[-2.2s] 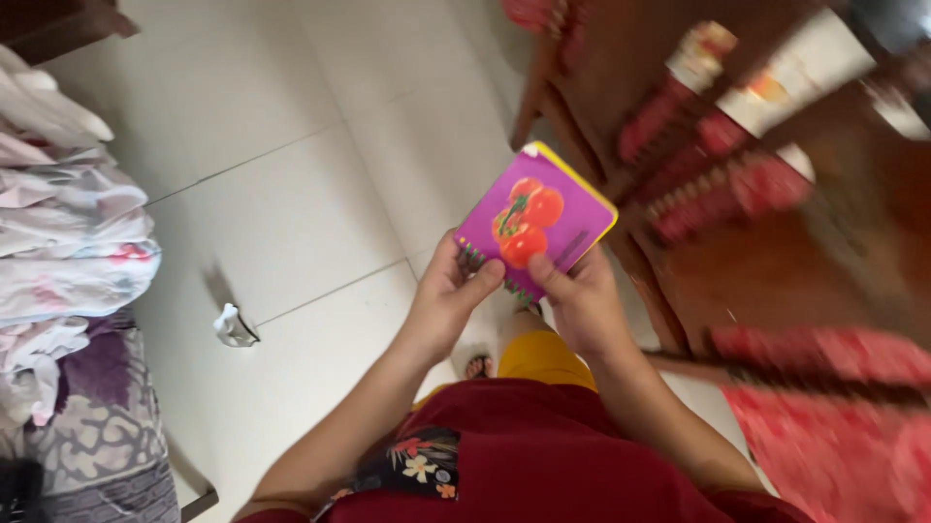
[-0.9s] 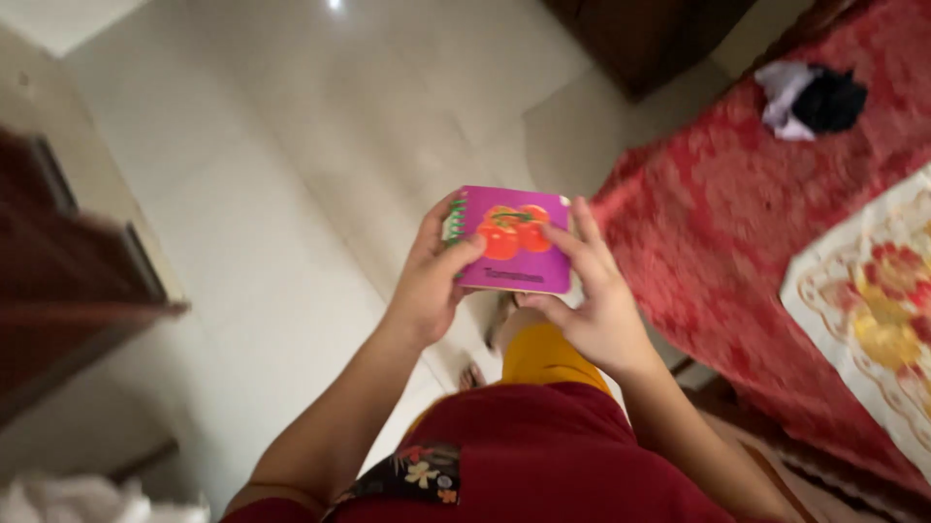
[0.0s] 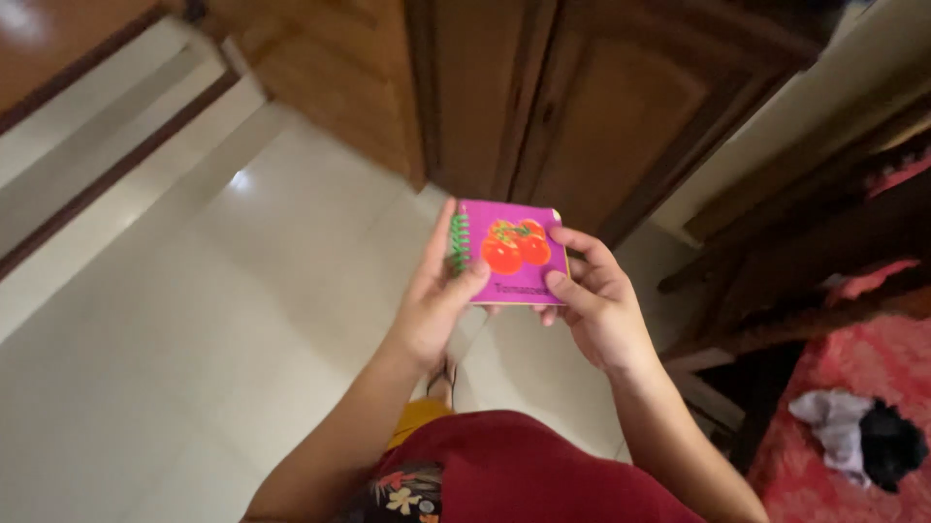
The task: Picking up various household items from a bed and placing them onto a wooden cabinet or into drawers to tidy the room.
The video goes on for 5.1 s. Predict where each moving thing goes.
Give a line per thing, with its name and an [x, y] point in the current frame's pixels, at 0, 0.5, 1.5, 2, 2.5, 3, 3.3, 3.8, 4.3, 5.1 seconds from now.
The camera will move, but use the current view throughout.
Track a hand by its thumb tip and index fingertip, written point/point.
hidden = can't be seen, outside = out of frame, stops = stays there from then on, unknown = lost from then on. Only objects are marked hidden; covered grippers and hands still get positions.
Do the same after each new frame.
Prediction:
purple spiral-bound tomato book: [509, 253] [711, 109] outside outside outside outside hidden hidden hidden hidden
left hand: [481, 264]/[449, 203] [656, 158]/[672, 76] outside [779, 2]/outside [781, 15]/outside [735, 12]/outside [629, 57]/[643, 21] [508, 228]/[528, 217] [647, 420]/[678, 401] outside
right hand: [553, 278]/[550, 236] [789, 147]/[774, 132] outside outside outside [819, 10]/outside [679, 107]/[691, 92] [571, 278]/[579, 270] outside outside

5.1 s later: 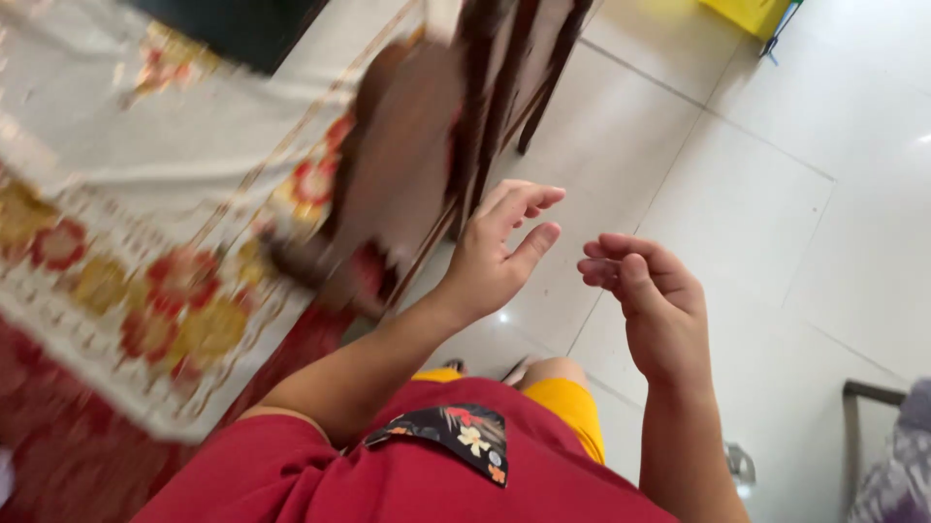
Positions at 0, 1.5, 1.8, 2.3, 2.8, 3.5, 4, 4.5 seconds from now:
white and red Filipino workbook: hidden outside outside outside outside outside [446, 272] outside
left hand: [554, 230]/[558, 198] outside outside outside outside [481, 19]/[443, 49] [455, 314]/[425, 335] outside
right hand: [631, 257]/[604, 244] outside outside outside outside outside [366, 257]/[353, 275] outside

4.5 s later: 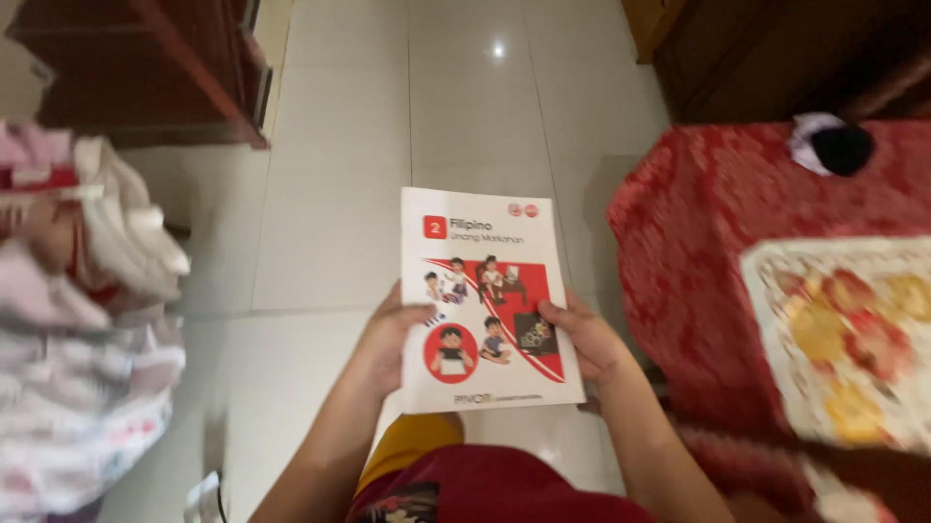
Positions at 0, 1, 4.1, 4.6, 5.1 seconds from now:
white and red Filipino workbook: [486, 298] [502, 49] outside outside outside
left hand: [434, 311]/[437, 272] [456, 93]/[461, 67] unknown
right hand: [542, 301]/[528, 288] [552, 108]/[551, 94] outside outside outside

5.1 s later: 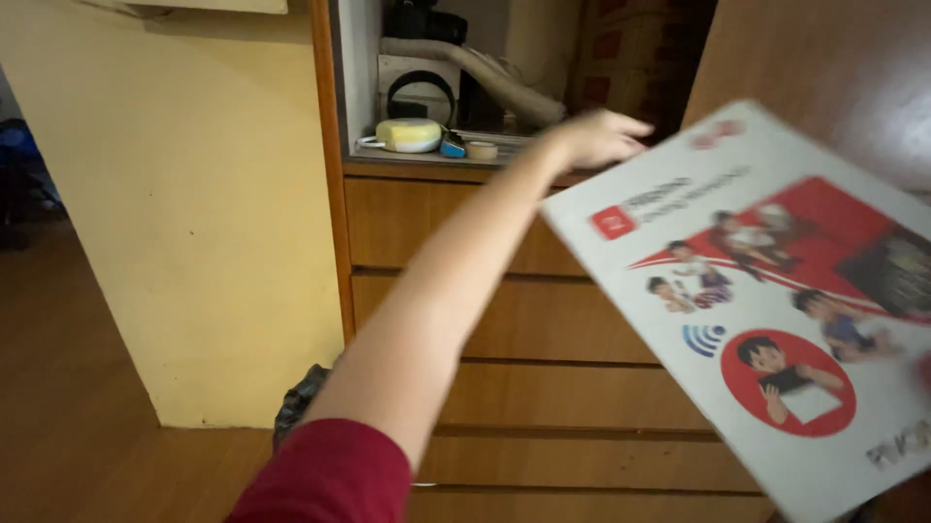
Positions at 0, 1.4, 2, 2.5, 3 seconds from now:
white and red Filipino workbook: [778, 298] [508, 108] [470, 127] [437, 125] [437, 125]
brown wooden sliding cabinet door: [822, 70] [822, 70] [822, 70] [822, 70] [744, 133]
beige cloth bag: [492, 78] [511, 60] [510, 76] [460, 88] [461, 103]
left hand: [640, 154]/[649, 129] [454, 79]/[485, 42] [452, 78]/[485, 48] [439, 105]/[440, 87] [467, 57]/[455, 80]
right hand: outside/[916, 329] [550, 90]/[541, 98] [465, 155]/[468, 139] [451, 119]/[459, 114] [623, 83]/[692, 76]

